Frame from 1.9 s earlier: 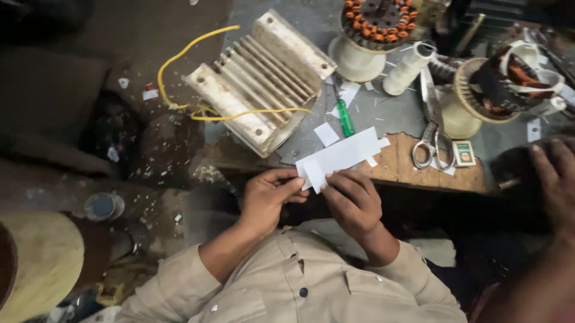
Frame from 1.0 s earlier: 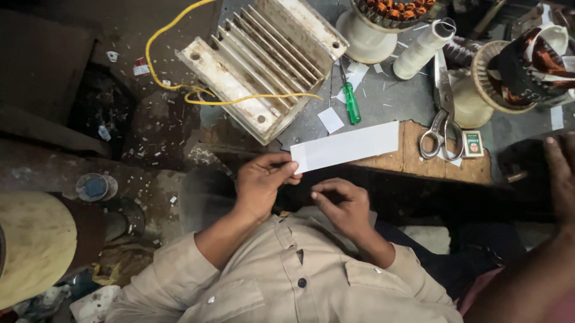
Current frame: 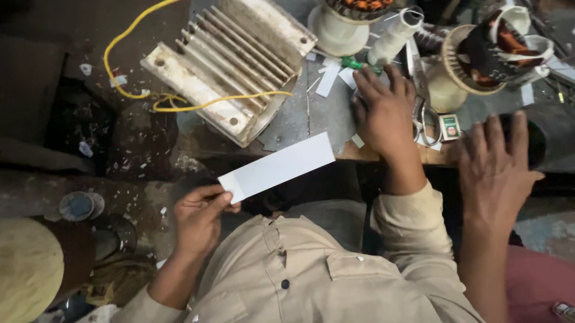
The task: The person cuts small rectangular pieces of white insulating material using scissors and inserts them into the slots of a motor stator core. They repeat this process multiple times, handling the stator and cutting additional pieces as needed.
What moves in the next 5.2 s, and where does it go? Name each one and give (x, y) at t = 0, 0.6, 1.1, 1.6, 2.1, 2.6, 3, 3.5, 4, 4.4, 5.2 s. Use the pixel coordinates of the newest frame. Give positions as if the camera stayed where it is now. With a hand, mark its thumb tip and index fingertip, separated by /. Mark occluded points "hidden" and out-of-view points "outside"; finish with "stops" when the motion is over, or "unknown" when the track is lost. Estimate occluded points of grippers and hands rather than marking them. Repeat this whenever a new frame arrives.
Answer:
long white insulation strip: (279, 166) (340, 143) (348, 138) (342, 141) (349, 141) (357, 146) (358, 143) (349, 133) (341, 130) (352, 122) (353, 120)
small folded white insulation piece: (230, 187) (272, 173) (267, 181) (288, 164) (300, 159) (307, 158) (304, 155) (294, 146) (291, 141) (301, 132) (307, 127)
large metal scissors: (420, 97) (420, 97) (420, 97) (420, 97) (420, 97) (420, 97) (420, 97) (419, 100) (422, 104) (359, 191) (317, 173)
left hand: (226, 196)/(225, 188) (263, 172)/(266, 165) (270, 184)/(269, 167) (279, 168)/(276, 155) (291, 163)/(293, 160) (298, 171)/(298, 160) (298, 167)/(298, 155) (290, 160)/(287, 147) (287, 154)/(285, 140) (296, 143)/(292, 129) (302, 138)/(298, 121)
right hand: (356, 102)/(356, 77) (337, 153)/(332, 146) (345, 151)/(342, 144) (343, 153)/(341, 146) (326, 164)/(326, 153) (314, 168)/(314, 159) (313, 170)/(314, 159) (414, 129)/(433, 123) (427, 123)/(421, 127) (326, 219)/(340, 212) (299, 204)/(310, 206)

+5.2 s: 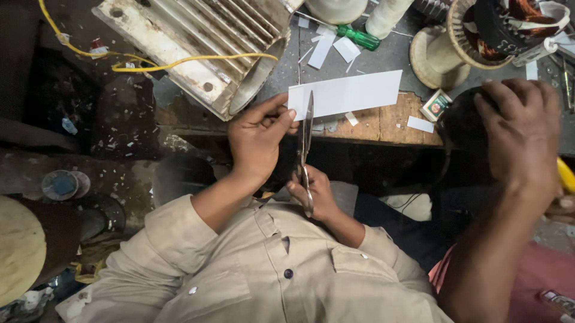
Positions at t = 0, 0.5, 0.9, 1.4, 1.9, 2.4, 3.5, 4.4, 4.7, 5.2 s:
long white insulation strip: (346, 94) (348, 95) (344, 96) (350, 99) (354, 101) (358, 88) (361, 87) (361, 98) (359, 104) (358, 98)
small folded white insulation piece: (296, 101) (301, 101) (301, 102) (302, 104) (302, 106) (304, 106) (348, 131) (323, 132) (317, 128) (309, 120)
large metal scissors: (305, 151) (305, 149) (304, 150) (304, 150) (305, 149) (306, 148) (402, 123) (375, 114) (369, 119) (322, 163)
left hand: (291, 114)/(287, 95) (295, 114)/(292, 94) (294, 115)/(292, 96) (295, 116)/(292, 97) (296, 117)/(294, 98) (297, 117)/(295, 97) (326, 100)/(317, 77) (312, 130)/(311, 122) (307, 126)/(306, 117) (302, 117)/(301, 107)
right hand: (287, 185)/(299, 187) (285, 183)/(300, 188) (285, 182)/(297, 187) (285, 182)/(296, 190) (283, 181)/(296, 187) (286, 179)/(294, 184) (351, 144)/(355, 144) (332, 141)/(332, 141) (323, 151)/(328, 151) (304, 205)/(314, 197)

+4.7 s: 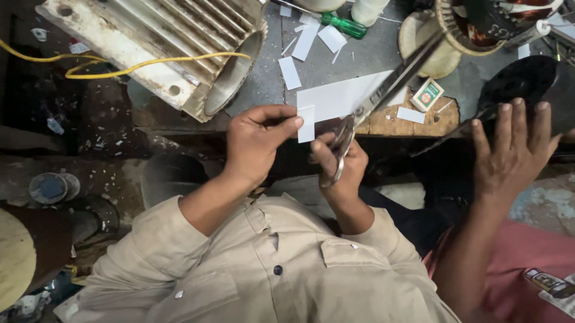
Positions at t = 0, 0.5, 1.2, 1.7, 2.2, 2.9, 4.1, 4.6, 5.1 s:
long white insulation strip: (349, 97) (347, 91) (349, 94) (350, 94) (348, 94) (347, 82) stops
small folded white insulation piece: (306, 123) (298, 115) (299, 117) (299, 118) (300, 119) (299, 121) (326, 110) (331, 121) (350, 132)
large metal scissors: (359, 113) (315, 157) (306, 151) (306, 149) (306, 148) (305, 145) (369, 100) (372, 107) (387, 116)
small white insulation rectangle: hidden hidden hidden hidden hidden (300, 95) (297, 109) (327, 120) (301, 48)
left hand: (296, 122)/(295, 112) (290, 113)/(289, 102) (291, 115)/(288, 107) (293, 115)/(289, 108) (292, 116)/(291, 108) (293, 117)/(290, 109) (288, 112)/(285, 95) (314, 125)/(316, 111) (322, 99)/(316, 68)
right hand: (315, 146)/(320, 145) (299, 200)/(310, 191) (284, 184)/(298, 182) (284, 180)/(298, 183) (283, 180)/(299, 183) (281, 175)/(295, 182) (337, 121)/(336, 123) (342, 132)/(333, 130) (352, 143)/(351, 143)

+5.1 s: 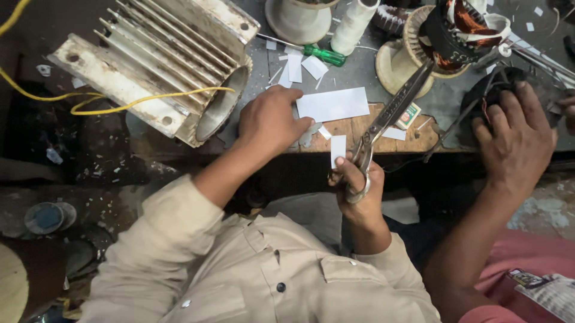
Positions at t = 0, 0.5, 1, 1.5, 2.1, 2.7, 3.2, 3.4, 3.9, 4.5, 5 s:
long white insulation strip: (333, 105) (342, 102) (338, 119) (333, 110) (330, 116) (335, 118) (337, 115) (343, 114) (343, 114) (353, 116) (332, 107)
small folded white insulation piece: (338, 151) (329, 149) (308, 145) (293, 128) (291, 133) (294, 134) (295, 135) (294, 135) (324, 149) (328, 163) (316, 141)
large metal scissors: (371, 135) (374, 139) (356, 127) (317, 177) (301, 170) (302, 168) (303, 164) (302, 164) (368, 138) (371, 154) (367, 133)
small white insulation rectangle: hidden hidden hidden hidden hidden hidden hidden (293, 114) (294, 99) (282, 73) (282, 73)
left hand: (309, 121)/(302, 94) (310, 120)/(303, 113) (301, 147)/(299, 141) (286, 130)/(282, 121) (285, 134)/(281, 122) (289, 134)/(284, 124) (288, 135)/(284, 125) (288, 136)/(284, 124) (300, 117)/(284, 94) (319, 121)/(315, 107) (296, 134)/(296, 128)
right hand: (340, 161)/(340, 162) (332, 160)/(334, 159) (315, 152)/(317, 152) (293, 218)/(307, 212) (283, 203)/(295, 201) (281, 197)/(293, 200) (281, 196)/(292, 202) (282, 197)/(291, 201) (331, 159)/(330, 159) (335, 171)/(334, 173) (321, 151)/(321, 152)

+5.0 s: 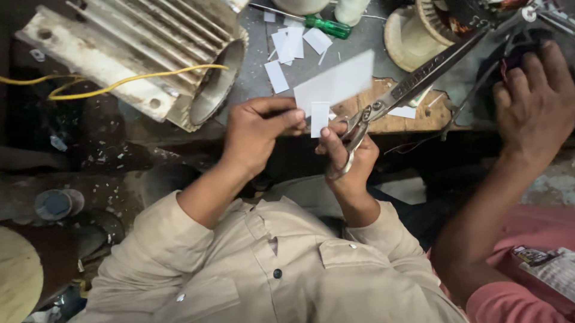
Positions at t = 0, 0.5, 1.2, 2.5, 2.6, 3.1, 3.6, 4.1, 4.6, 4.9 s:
long white insulation strip: (337, 83) (340, 93) (326, 91) (335, 98) (338, 99) (341, 88) (341, 88) (341, 88) (343, 90) (348, 87)
small folded white insulation piece: (320, 119) (305, 113) (292, 108) (297, 108) (298, 109) (300, 106) (312, 130) (340, 134) (331, 142) (335, 141)
large metal scissors: (375, 109) (363, 119) (305, 147) (307, 146) (307, 144) (308, 141) (352, 118) (380, 126) (371, 129) (377, 132)
small white insulation rectangle: hidden hidden hidden hidden hidden (301, 91) (302, 119) hidden hidden hidden
left hand: (299, 113)/(299, 106) (296, 115)/(296, 107) (285, 110)/(282, 100) (292, 107)/(287, 96) (293, 108)/(288, 97) (294, 108)/(289, 97) (298, 127)/(292, 121) (321, 94)/(326, 68) (314, 96)/(320, 72) (327, 90)/(323, 80)
right hand: (326, 130)/(326, 131) (320, 145)/(328, 143) (285, 183)/(298, 178) (284, 178)/(295, 181) (285, 179)/(296, 180) (286, 176)/(295, 182) (317, 143)/(317, 139) (342, 146)/(344, 146) (333, 153)/(334, 152) (337, 152)/(337, 152)

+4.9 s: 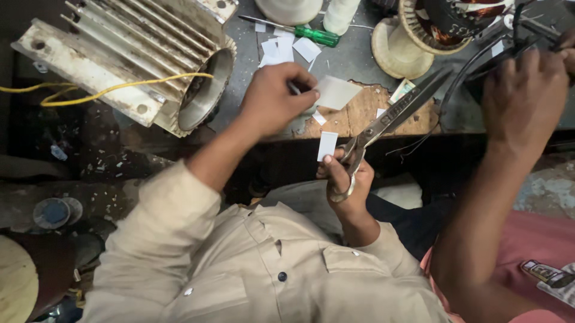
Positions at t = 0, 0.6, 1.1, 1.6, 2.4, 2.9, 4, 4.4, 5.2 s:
long white insulation strip: (337, 92) (325, 110) (306, 93) (301, 102) (316, 103) (319, 109) (329, 112) (333, 112) (297, 130)
small folded white insulation piece: (327, 146) (305, 131) (283, 113) (275, 119) (289, 120) (289, 117) (319, 135) (351, 152) (340, 152)
large metal scissors: (368, 136) (358, 117) (323, 167) (290, 155) (302, 151) (302, 150) (354, 124) (392, 141) (387, 138)
small white insulation rectangle: hidden hidden hidden hidden hidden hidden (304, 115) (297, 102) (285, 76)
left hand: (317, 96)/(313, 86) (296, 133)/(295, 124) (276, 114)/(273, 106) (269, 120)/(265, 108) (283, 120)/(279, 109) (284, 116)/(280, 103) (294, 116)/(290, 110) (327, 125)/(313, 107) (291, 119)/(296, 100)
right hand: (329, 157)/(329, 157) (310, 138)/(310, 139) (290, 192)/(303, 191) (270, 188)/(282, 183) (278, 183)/(290, 188) (279, 187)/(291, 188) (321, 148)/(324, 145) (351, 164)/(358, 161) (341, 164)/(340, 168)

